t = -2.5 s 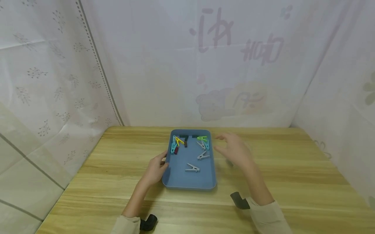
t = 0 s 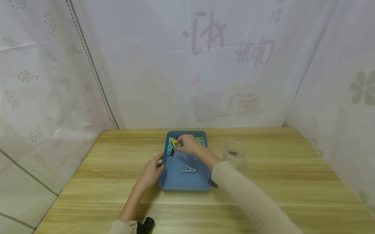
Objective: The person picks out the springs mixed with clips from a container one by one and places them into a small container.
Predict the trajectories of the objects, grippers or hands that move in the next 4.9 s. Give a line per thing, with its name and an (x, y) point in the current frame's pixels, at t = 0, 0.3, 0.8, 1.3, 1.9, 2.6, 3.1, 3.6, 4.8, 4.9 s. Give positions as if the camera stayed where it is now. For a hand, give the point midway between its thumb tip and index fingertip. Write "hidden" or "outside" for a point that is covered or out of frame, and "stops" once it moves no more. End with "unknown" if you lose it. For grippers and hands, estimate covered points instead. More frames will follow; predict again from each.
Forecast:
red spring: (172, 152) (173, 152) (173, 151) (173, 153) (173, 151) (173, 148) (174, 148) (175, 147) (179, 148) (180, 148)
right hand: (182, 148) (180, 151) (179, 152) (179, 155) (179, 153) (180, 150) (180, 150) (182, 150) (186, 151) (187, 151)

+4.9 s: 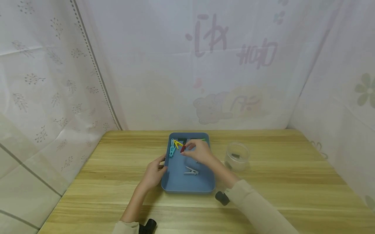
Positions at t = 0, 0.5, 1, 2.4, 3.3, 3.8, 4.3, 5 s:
red spring: (183, 149) (186, 148) (189, 146) (197, 149) (201, 153) (204, 151) (206, 151) (211, 148)
right hand: (190, 151) (193, 149) (196, 148) (204, 152) (208, 155) (212, 153) (215, 152) (218, 150)

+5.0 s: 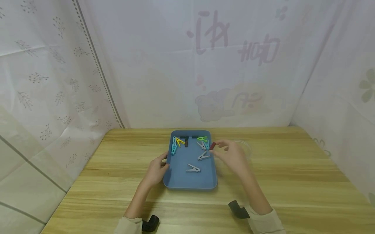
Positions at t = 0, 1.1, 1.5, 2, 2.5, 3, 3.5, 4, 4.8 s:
red spring: (213, 146) (222, 141) (225, 140) (230, 139) (234, 139) (238, 139) (240, 139) stops
right hand: (220, 147) (230, 142) (233, 141) (238, 140) (241, 140) (245, 140) (247, 140) (248, 141) (249, 143)

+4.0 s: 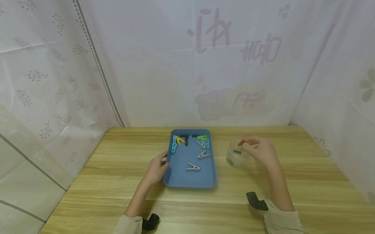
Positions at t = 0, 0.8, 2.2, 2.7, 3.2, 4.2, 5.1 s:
right hand: (248, 144) (249, 145) (245, 150) (249, 145) (251, 144) (247, 141) (232, 139)

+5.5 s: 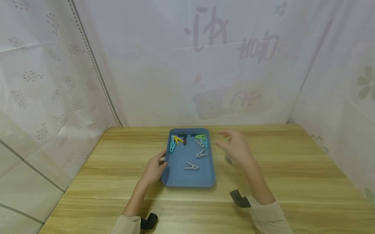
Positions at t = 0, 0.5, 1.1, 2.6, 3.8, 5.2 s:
right hand: (224, 137) (216, 138) (204, 139) (194, 139) (194, 143) (190, 142)

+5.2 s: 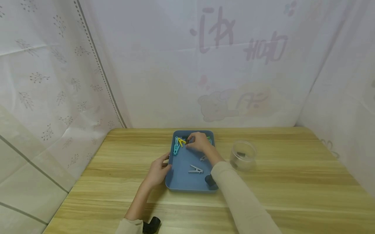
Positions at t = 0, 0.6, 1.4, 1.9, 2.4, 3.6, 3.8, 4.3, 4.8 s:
brown spring: (188, 142) (187, 140) (189, 139) (190, 140) (189, 140) (192, 142) (193, 142) (194, 144) (196, 147)
right hand: (194, 144) (193, 143) (195, 142) (196, 142) (195, 143) (198, 143) (199, 144) (201, 146) (203, 149)

